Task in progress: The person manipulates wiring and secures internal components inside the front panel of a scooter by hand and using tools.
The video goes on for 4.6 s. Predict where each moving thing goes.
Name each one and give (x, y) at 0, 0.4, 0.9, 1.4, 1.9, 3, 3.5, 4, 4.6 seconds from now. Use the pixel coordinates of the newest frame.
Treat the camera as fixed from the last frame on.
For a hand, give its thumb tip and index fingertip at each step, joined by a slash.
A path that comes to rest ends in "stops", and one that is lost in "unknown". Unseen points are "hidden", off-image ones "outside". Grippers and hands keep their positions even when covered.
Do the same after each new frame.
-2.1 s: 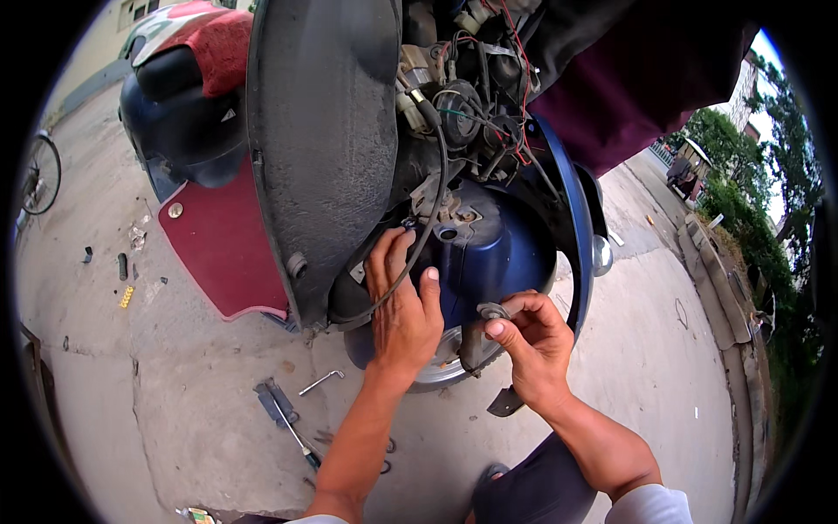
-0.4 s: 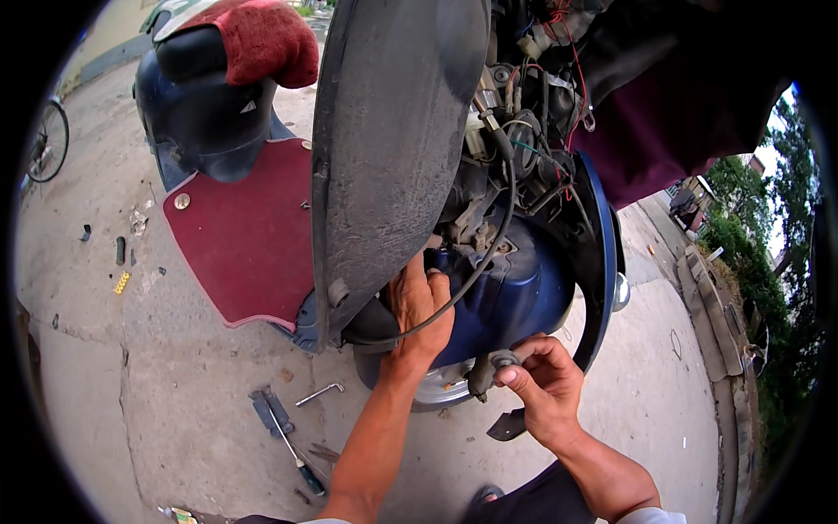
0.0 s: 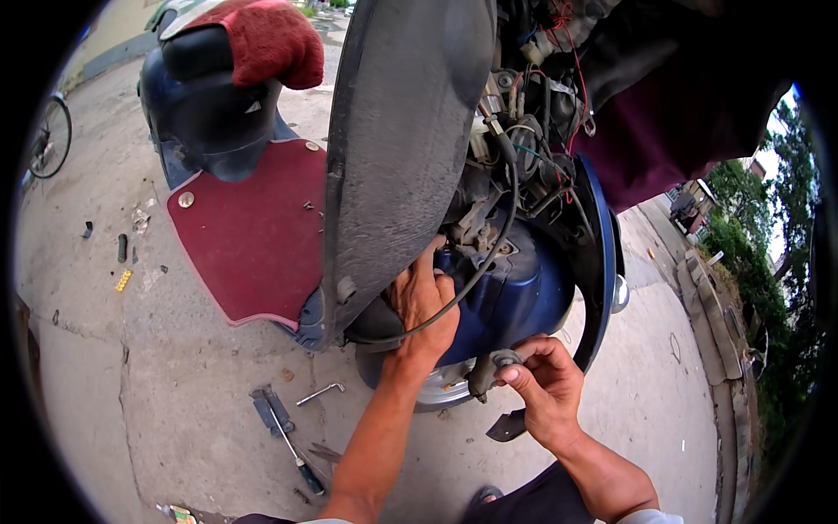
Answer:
bolt with large round washer: (505, 359) (504, 334) (497, 340) (496, 336) (474, 323) (424, 247) (426, 243) stops
left hand: (437, 277)/(437, 242) (457, 309)/(441, 266) (455, 270)/(447, 243) (453, 295)/(437, 259) (472, 326)/(470, 300) (407, 235)/(413, 230) (409, 233)/(417, 225) (414, 240)/(418, 234) (420, 232)/(419, 233)
right hand: (505, 372)/(514, 359) (504, 345)/(512, 334) (496, 353)/(505, 340) (496, 349)/(505, 335) (481, 331)/(486, 322) (525, 369)/(529, 355) (529, 381)/(533, 367) (528, 384)/(532, 369) (532, 388)/(536, 373)

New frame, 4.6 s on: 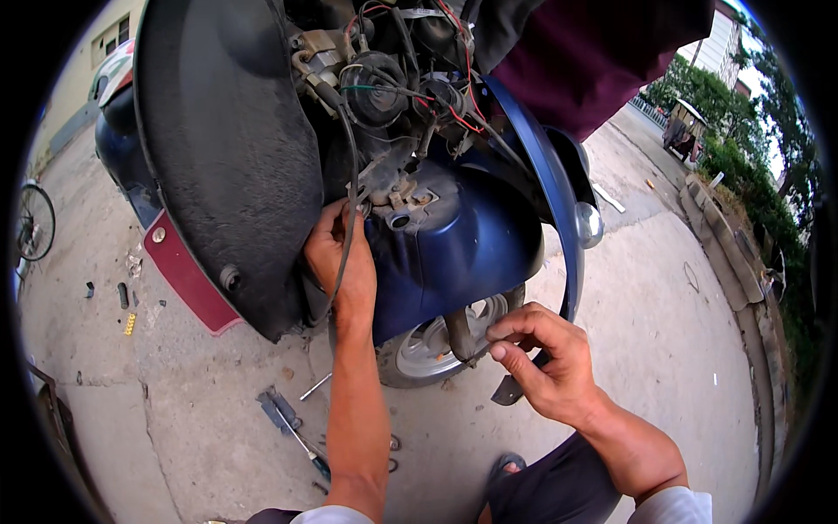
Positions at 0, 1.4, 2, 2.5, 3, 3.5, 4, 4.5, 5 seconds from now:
right hand: (496, 348)/(496, 331) (515, 352)/(514, 338) (505, 351)/(505, 337) (504, 352)/(505, 338) (497, 355)/(495, 339) (504, 361)/(502, 347) (492, 363)/(491, 347) (497, 367)/(494, 352) (499, 366)/(497, 351)

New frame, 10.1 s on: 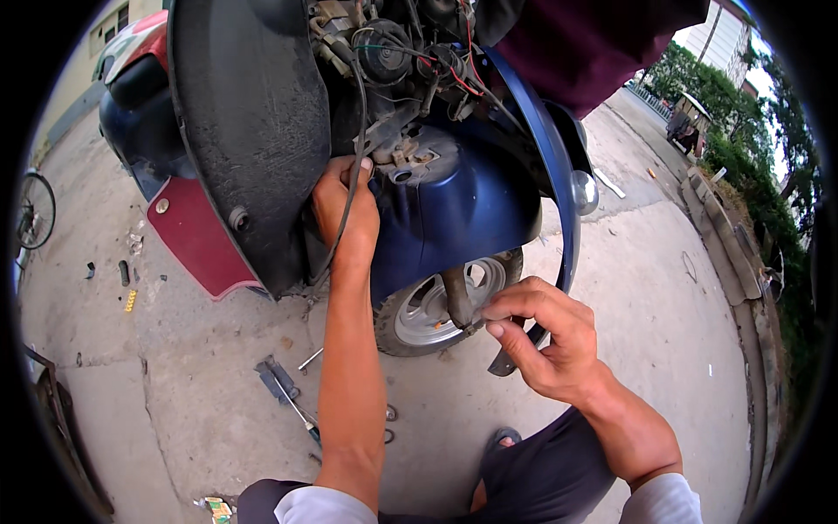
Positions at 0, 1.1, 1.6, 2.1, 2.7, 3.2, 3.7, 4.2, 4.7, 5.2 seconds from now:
bolt with large round washer: hidden hidden (362, 173) (363, 175) (377, 164) (364, 172) stops
silver open-end wrench: (390, 411) (390, 411) hidden hidden (358, 384) (338, 372) (361, 212) (363, 192) (371, 191) (385, 203)
left hand: (362, 158)/(360, 166) (363, 167)/(364, 149) (339, 184)/(354, 166) (342, 193)/(367, 166) (349, 183)/(376, 156) (350, 182)/(363, 163) (345, 190)/(350, 174) (340, 191)/(346, 170) (340, 187)/(349, 180) (356, 199)/(366, 171)
right hand: (495, 322)/(491, 309) (388, 399)/(382, 398) (362, 406)/(361, 405) (362, 404)/(362, 398) (366, 386)/(372, 377) (362, 346)/(353, 342) (360, 205)/(351, 208) (345, 201)/(333, 203) (339, 211)/(324, 214) (384, 205)/(373, 215)

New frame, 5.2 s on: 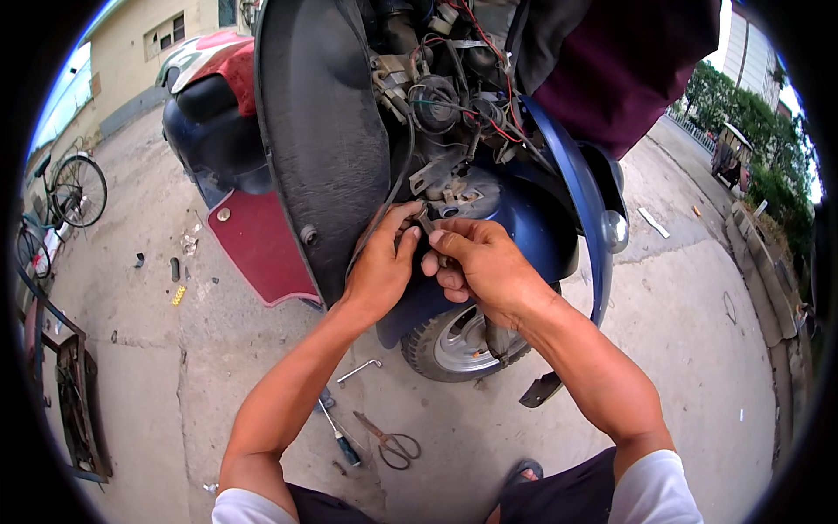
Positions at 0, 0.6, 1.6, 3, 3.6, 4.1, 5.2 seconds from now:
silver open-end wrench: (432, 233) (437, 220) (436, 214) hidden (444, 219) (419, 227) (440, 213)
left hand: (409, 228)/(420, 205) (415, 221)/(416, 204) (407, 211)/(413, 201) (405, 225)/(405, 208) (402, 207)/(407, 204) (406, 196)/(416, 204) (413, 196)/(416, 197)
right hand: (433, 235)/(423, 244) (447, 240)/(450, 225) (448, 238)/(451, 224) (379, 270)/(377, 266) (452, 234)/(446, 227) (413, 254)/(410, 248) (447, 229)/(442, 217)

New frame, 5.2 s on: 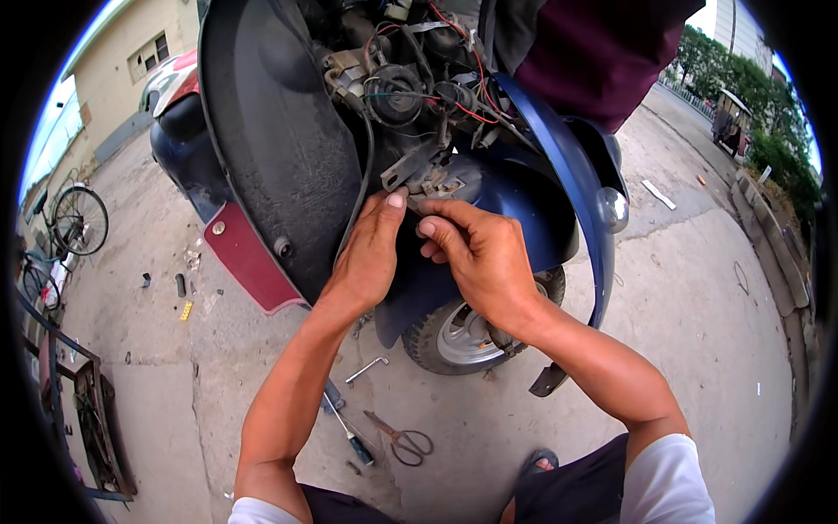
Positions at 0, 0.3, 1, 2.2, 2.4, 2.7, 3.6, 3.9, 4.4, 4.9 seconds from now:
silver open-end wrench: (420, 207) (398, 226) hidden (397, 219) (398, 219) (399, 218) (401, 217) (401, 213) (394, 216) (395, 226)
left hand: (391, 192)/(400, 192) (386, 188)/(395, 193) (386, 206)/(384, 199) (384, 191)/(401, 202) (381, 199)/(395, 205) (398, 224)/(388, 206) (382, 205)/(389, 202) (380, 201)/(391, 198) (385, 218)/(385, 206) (395, 232)/(394, 218)
right hand: (429, 223)/(424, 211) (405, 231)/(399, 225) (358, 243)/(362, 244) (394, 228)/(393, 239) (370, 253)/(366, 249) (345, 249)/(345, 227) (392, 240)/(391, 249) (393, 231)/(394, 243) (377, 262)/(370, 259) (413, 304)/(403, 293)

